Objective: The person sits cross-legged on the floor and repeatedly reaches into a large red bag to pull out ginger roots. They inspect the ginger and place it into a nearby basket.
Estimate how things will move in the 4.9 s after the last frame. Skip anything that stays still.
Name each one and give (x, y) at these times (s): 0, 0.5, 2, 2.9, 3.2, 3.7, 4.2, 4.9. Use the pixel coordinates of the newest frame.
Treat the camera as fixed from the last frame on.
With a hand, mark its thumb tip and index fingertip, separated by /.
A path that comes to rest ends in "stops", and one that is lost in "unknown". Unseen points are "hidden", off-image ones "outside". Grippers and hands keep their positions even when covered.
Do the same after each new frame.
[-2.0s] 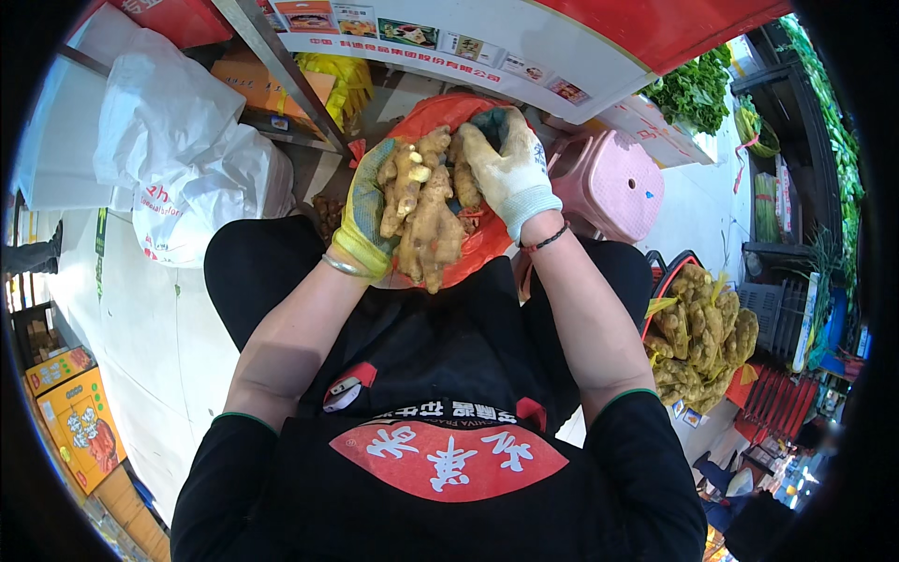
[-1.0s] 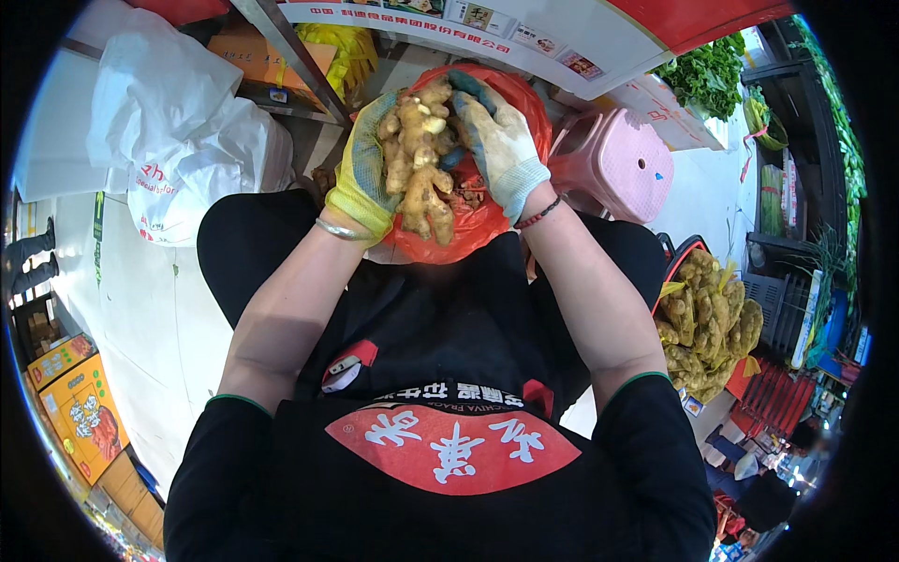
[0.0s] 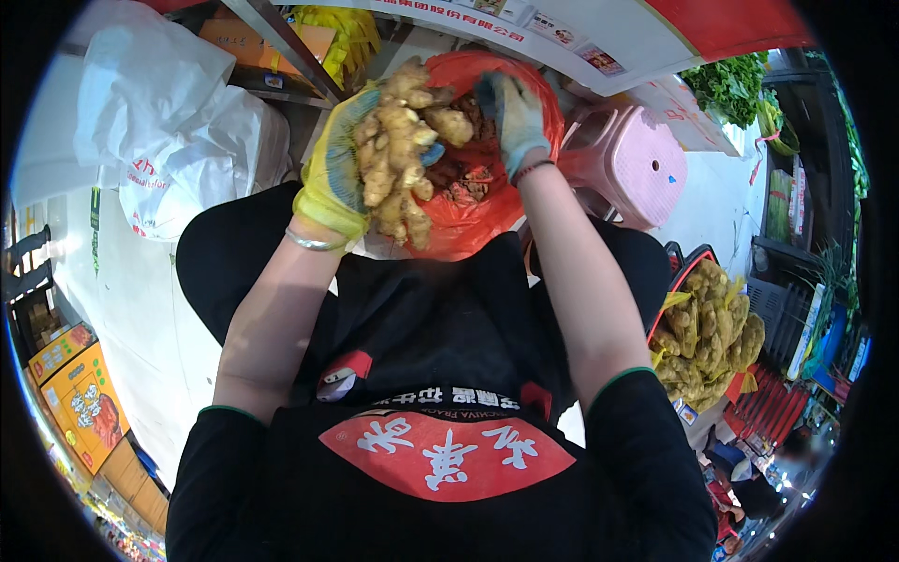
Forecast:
bunch of ginger roots with yellow mesh bag: (398, 152) (355, 142) (410, 177) (415, 182) (420, 182) (488, 222) (460, 230) (422, 211)
left hand: (372, 104)/(404, 90) (327, 112)/(353, 104) (379, 116)/(425, 102) (388, 129)/(428, 110) (389, 123)/(429, 105) (415, 172)/(451, 151) (414, 178)/(470, 145) (398, 153)/(441, 131)
right hand: (494, 83)/(482, 80) (444, 189)/(443, 170) (446, 166)/(443, 141) (445, 129)/(450, 89) (499, 82)/(474, 65) (453, 172)/(420, 187) (482, 134)/(438, 138) (471, 97)/(464, 108)

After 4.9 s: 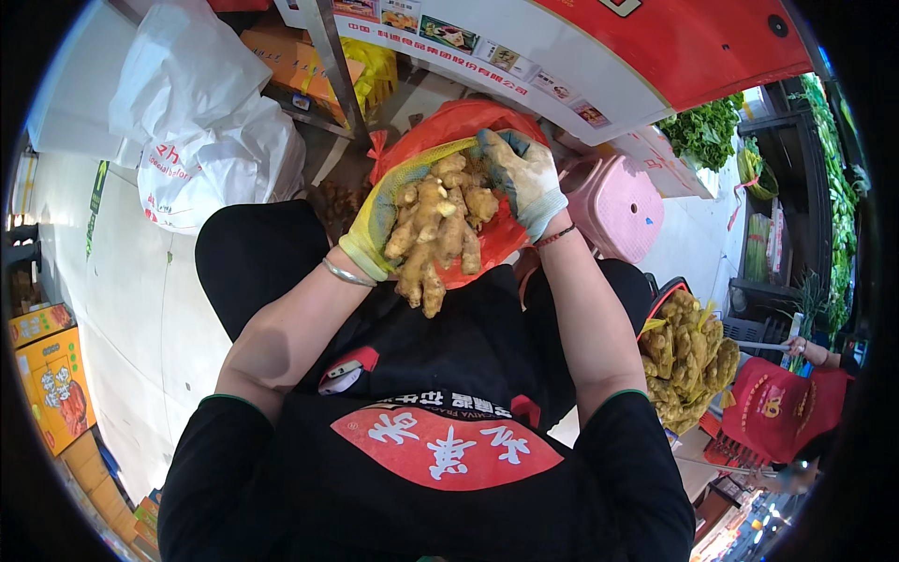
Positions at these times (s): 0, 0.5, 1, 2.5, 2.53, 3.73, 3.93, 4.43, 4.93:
bunch of ginger roots with yellow mesh bag: (437, 225) (429, 203) (412, 205) (462, 200) (467, 201) (469, 212) (472, 214) (455, 202) (474, 215)
left hand: (425, 172)/(459, 160) (399, 154)/(438, 148) (383, 153)/(418, 157) (404, 165)/(413, 160) (402, 162)/(409, 159) (469, 221)/(478, 212) (462, 227)/(472, 224) (457, 195)/(465, 194) (427, 147)/(436, 137)
right hand: (485, 134)/(477, 143) (473, 199)/(470, 156) (437, 200)/(432, 180) (482, 177)/(481, 175) (483, 176)/(483, 173) (482, 215)/(481, 208) (474, 221)/(473, 215) (457, 220)/(473, 184) (535, 164)/(509, 196)

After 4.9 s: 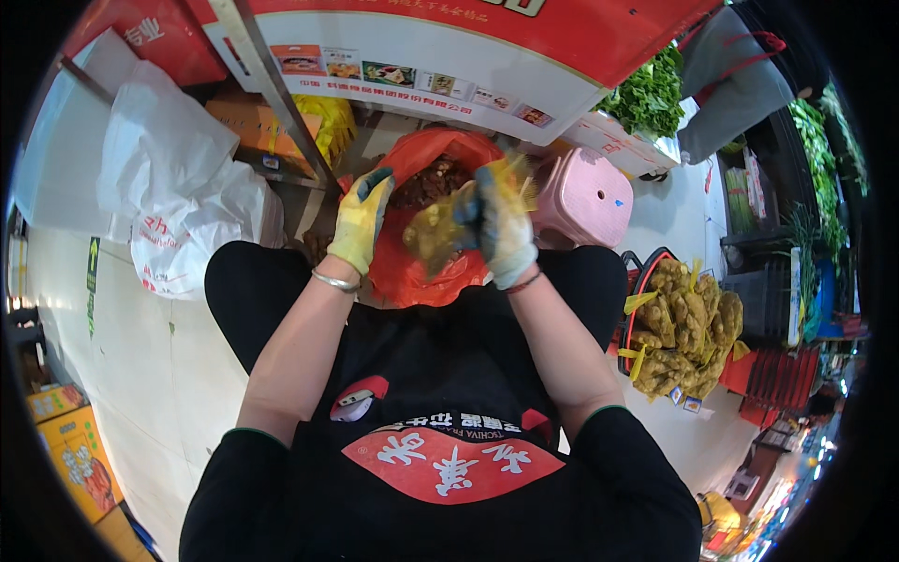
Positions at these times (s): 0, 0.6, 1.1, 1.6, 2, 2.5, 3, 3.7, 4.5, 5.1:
bunch of ginger roots with yellow mesh bag: (440, 232) (414, 213) (442, 253) (438, 209) (448, 214) (432, 213) (413, 189) (438, 160) (478, 225) (491, 267)
left hand: (389, 181)/(396, 171) (382, 177)/(417, 171) (440, 221)/(458, 197) (455, 301)/(445, 296) (428, 213)/(429, 200) (411, 229)/(430, 225) (396, 193)/(409, 194) (436, 187)/(438, 175) (473, 190)/(499, 171) (469, 229)/(487, 212)
right hand: (485, 174)/(468, 208) (472, 165)/(454, 190) (443, 207)/(436, 229) (477, 155)/(462, 176) (492, 155)/(473, 175) (414, 229)/(412, 227) (417, 221)/(428, 218) (463, 201)/(464, 199) (521, 174)/(514, 153) (510, 177)/(492, 169)

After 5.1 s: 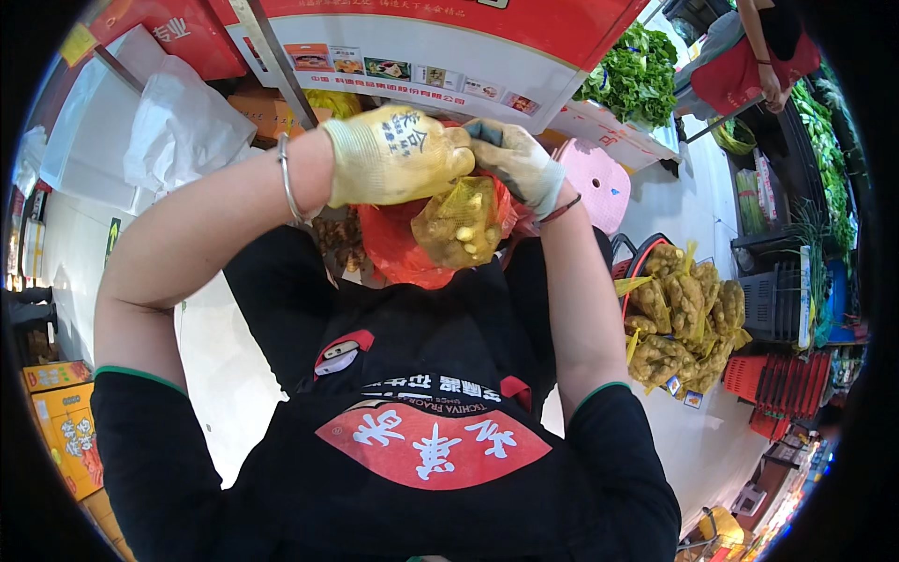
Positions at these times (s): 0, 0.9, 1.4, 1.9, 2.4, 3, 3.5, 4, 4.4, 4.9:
bunch of ginger roots with yellow mesh bag: (458, 222) (422, 196) (427, 186) (427, 232) (420, 233) (401, 224) (405, 232) (403, 239) (747, 185) (728, 313)
left hand: (433, 184)/(449, 168) (396, 186)/(416, 212) (403, 189)/(430, 201) (426, 221)/(435, 218) (417, 220)/(421, 213) (408, 212)/(409, 197) (400, 217)/(402, 196) (395, 218)/(401, 199) (364, 179)/(364, 165) (371, 188)/(373, 182)
right hand: (475, 141)/(460, 137) (411, 241)/(419, 222) (422, 223)/(436, 204) (436, 221)/(445, 222) (427, 226)/(430, 226) (406, 211)/(402, 217) (401, 193)/(402, 198) (422, 195)/(406, 202) (743, 304)/(739, 285) (695, 338)/(692, 342)

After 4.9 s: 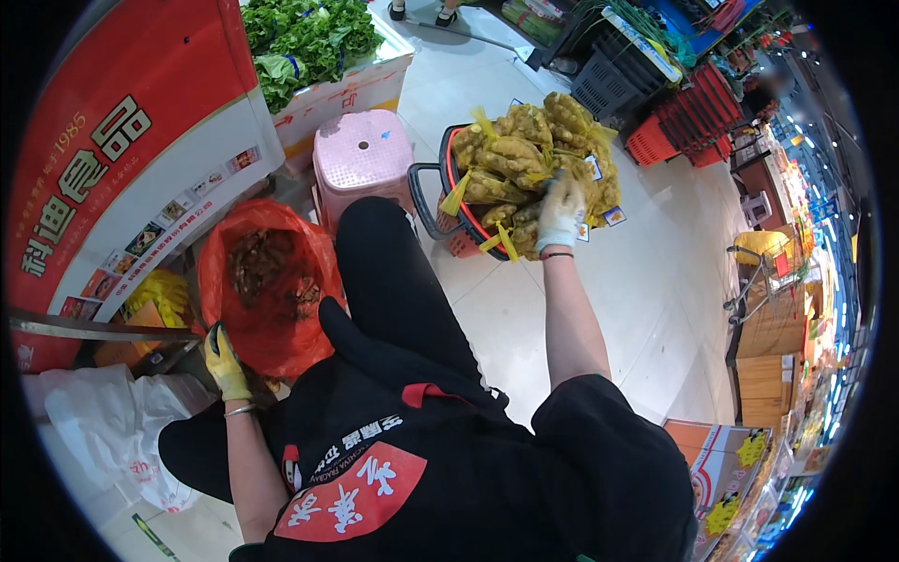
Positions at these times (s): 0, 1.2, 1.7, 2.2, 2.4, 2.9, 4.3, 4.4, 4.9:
empty yellow mesh bag: hidden hidden hidden hidden hidden hidden (163, 361) (166, 348) (190, 321)
left hand: (219, 331)/(218, 324) (239, 327)/(240, 319) (241, 327)/(241, 321) (203, 325)/(201, 318) (109, 389)/(104, 375) (89, 385)/(86, 372) (169, 349)/(173, 353) (177, 339)/(180, 344) (207, 340)/(212, 328)
right hand: (560, 179)/(563, 183) (534, 163)/(559, 141) (568, 163)/(586, 149) (378, 97)/(373, 70) (266, 166)/(262, 150) (266, 207)/(263, 205) (272, 235)/(269, 238) (272, 239)/(268, 240) (230, 317)/(235, 328)

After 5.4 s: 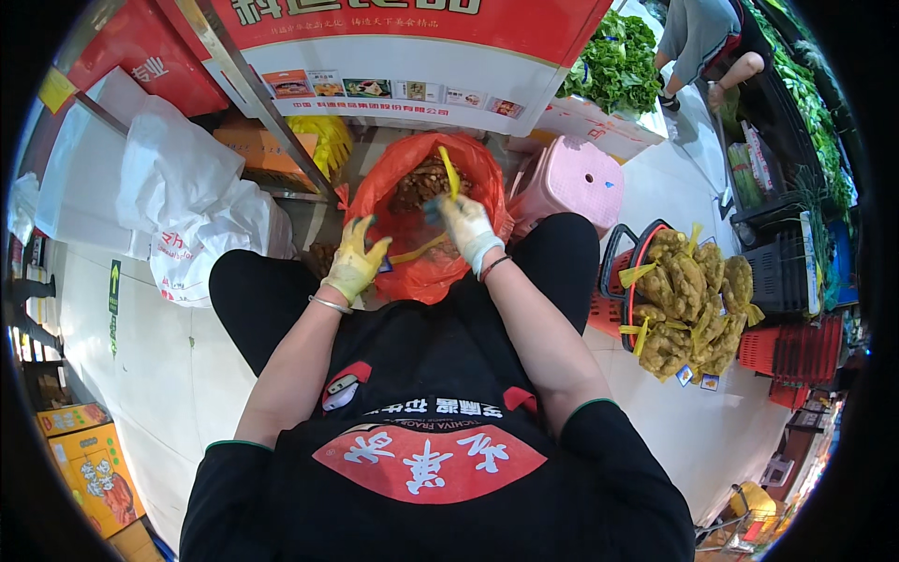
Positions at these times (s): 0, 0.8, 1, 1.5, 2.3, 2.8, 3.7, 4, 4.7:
empty yellow mesh bag: (447, 211) (407, 235) (405, 238) (382, 232) (395, 238) (419, 245) (373, 237) (384, 235) (392, 243)
left hand: (377, 242)/(373, 223) (398, 238)/(408, 227) (399, 235)/(405, 228) (364, 205)/(372, 200) (384, 212)/(390, 208) (395, 217)/(398, 217) (349, 208)/(359, 208) (376, 208)/(386, 207) (376, 220)/(387, 215)
right hand: (437, 198)/(429, 202) (397, 262)/(396, 270) (414, 224)/(414, 213) (416, 234)/(414, 233) (409, 236)/(407, 227) (423, 224)/(423, 228) (399, 237)/(404, 254) (417, 233)/(411, 224) (408, 242)/(402, 226)

